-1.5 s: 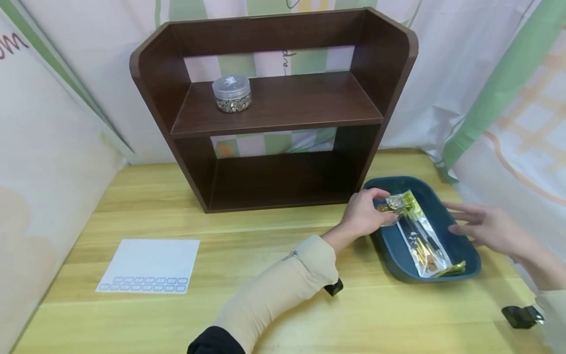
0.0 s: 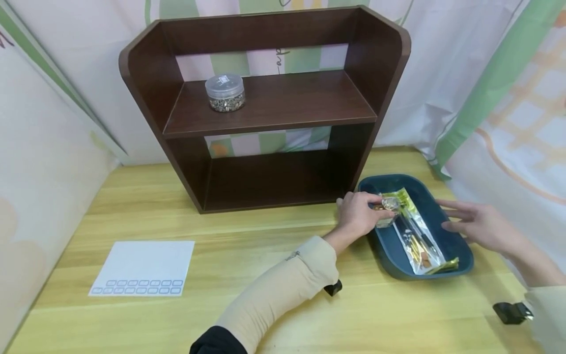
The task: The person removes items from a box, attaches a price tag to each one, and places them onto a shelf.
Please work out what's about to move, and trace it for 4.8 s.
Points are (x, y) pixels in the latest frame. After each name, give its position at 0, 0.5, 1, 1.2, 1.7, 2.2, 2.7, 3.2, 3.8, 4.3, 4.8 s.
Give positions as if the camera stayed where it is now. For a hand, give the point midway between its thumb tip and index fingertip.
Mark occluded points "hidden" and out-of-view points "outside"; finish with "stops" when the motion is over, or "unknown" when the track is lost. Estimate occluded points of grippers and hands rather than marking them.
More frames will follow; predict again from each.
small glass perfume bottle: (385, 211) (388, 207) (387, 196) (378, 195) (345, 199) (311, 216) (288, 230) (275, 240) stops
left hand: (402, 206) (406, 199) (405, 189) (398, 187) (362, 192) (328, 212) (305, 227) (291, 236) (282, 235) (216, 244) (137, 255)
right hand: (450, 212) (450, 212) (450, 212) (451, 212) (449, 211) (448, 211) (449, 210) (448, 210) (448, 211) (411, 186) (293, 201)

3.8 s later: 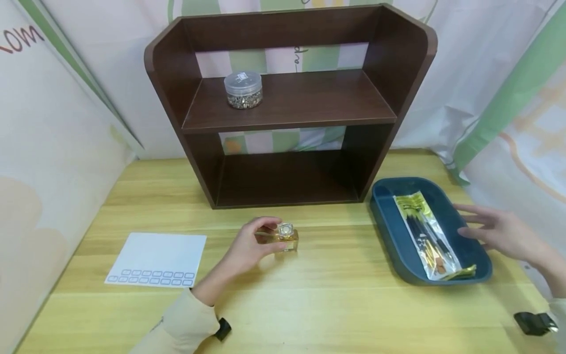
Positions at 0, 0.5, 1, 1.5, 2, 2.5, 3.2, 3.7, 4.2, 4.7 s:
white sheet of price labels: (158, 260) (158, 260) (158, 260) (160, 260) (158, 261) (173, 282) (175, 284) (166, 266) (164, 260) (169, 282)
left hand: (294, 234) (229, 240) (153, 247) (140, 264) (141, 266) (142, 263) (152, 277) (145, 254) (149, 241) (158, 246)
right hand: (466, 217) (428, 190) (308, 200) (228, 226) (197, 242) (184, 246) (174, 251) (173, 244) (161, 237) (162, 239)

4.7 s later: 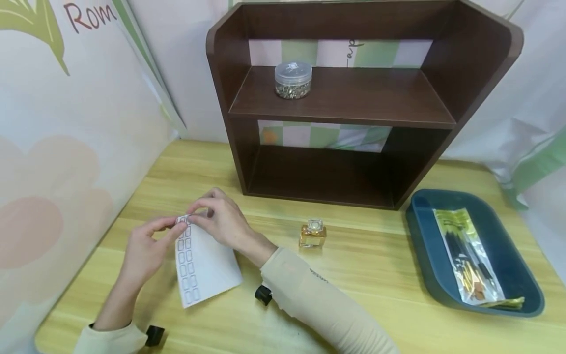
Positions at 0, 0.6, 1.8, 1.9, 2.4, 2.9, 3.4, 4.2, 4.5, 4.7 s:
white sheet of price labels: (207, 258) (213, 253) (216, 253) (216, 253) (215, 253) (212, 252) (207, 247) (186, 237) (189, 240) (193, 242)
small blue-edged price sticker: hidden hidden hidden hidden hidden (188, 221) (189, 223) (201, 253) (215, 254) (231, 253)
left hand: (196, 222) (196, 225) (195, 225) (195, 225) (194, 226) (190, 225) (183, 225) (169, 226) (169, 232) (170, 235)
right hand: (200, 216) (201, 215) (202, 217) (202, 217) (202, 217) (202, 220) (204, 224) (217, 253) (232, 256) (246, 256)

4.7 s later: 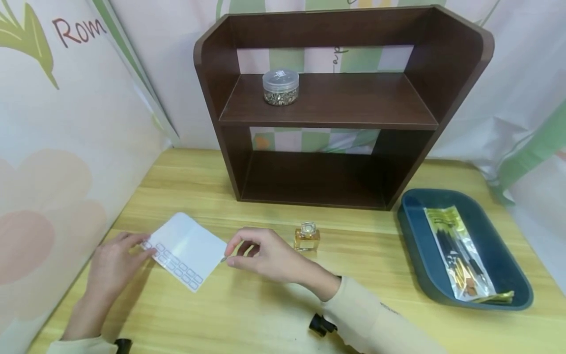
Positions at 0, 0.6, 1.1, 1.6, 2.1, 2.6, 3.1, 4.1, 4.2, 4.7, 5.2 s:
small blue-edged price sticker: (224, 259) (273, 248) (306, 241) (314, 241) (318, 241) (317, 242) (317, 241) (314, 243) stops
left hand: (163, 244) (171, 255) (172, 252) (197, 234) (260, 227) (299, 230) (311, 233) (314, 237) stops
right hand: (239, 261) (289, 250) (319, 241) (330, 242) (334, 243) (333, 245) (332, 244) (329, 244) (329, 245) (330, 243) (351, 230)

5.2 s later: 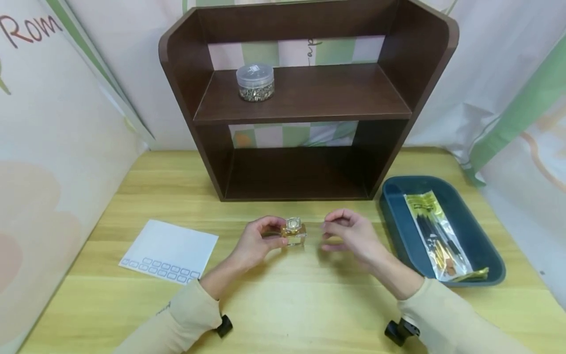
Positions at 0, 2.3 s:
right hand: (335, 223) (450, 14)

